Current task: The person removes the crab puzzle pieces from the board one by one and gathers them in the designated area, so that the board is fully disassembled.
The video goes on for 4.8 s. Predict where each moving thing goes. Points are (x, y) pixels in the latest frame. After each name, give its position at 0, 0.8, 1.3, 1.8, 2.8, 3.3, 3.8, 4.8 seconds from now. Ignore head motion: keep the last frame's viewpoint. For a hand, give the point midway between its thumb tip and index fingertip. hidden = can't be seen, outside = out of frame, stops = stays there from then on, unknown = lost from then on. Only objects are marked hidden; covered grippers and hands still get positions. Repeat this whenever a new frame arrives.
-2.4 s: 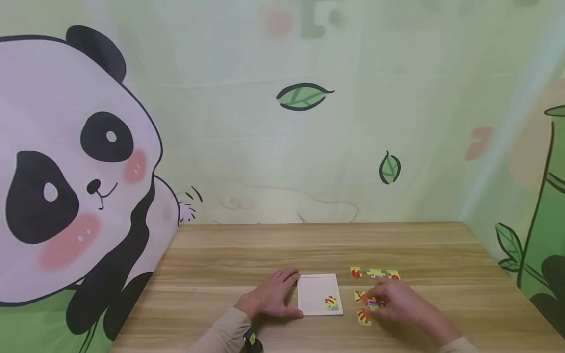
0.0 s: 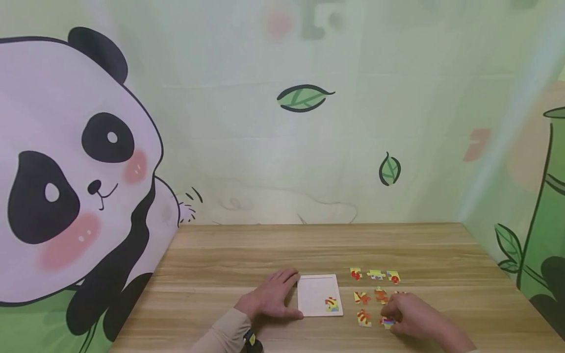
right hand: (376, 313) (363, 300) (350, 293) (342, 288) (325, 291) (323, 293) stops

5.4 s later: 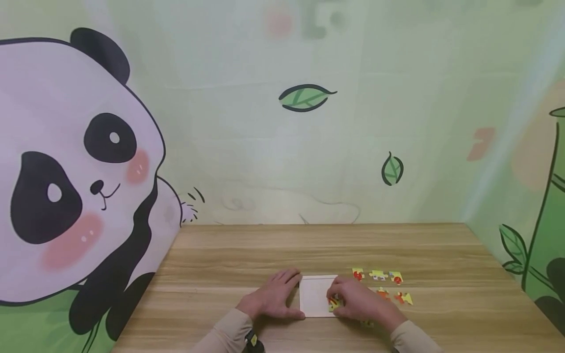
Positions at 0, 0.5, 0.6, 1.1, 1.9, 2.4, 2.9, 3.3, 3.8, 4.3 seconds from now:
yellow corner puzzle piece with red crab legs: (335, 304) (337, 301) (338, 300) (350, 297) (369, 297) (382, 301) (393, 304) (401, 308) (409, 314) hidden
right hand: (324, 296) (326, 293) (328, 292) (335, 289) (354, 289) (368, 291) (378, 295) (384, 300) (393, 304) unknown

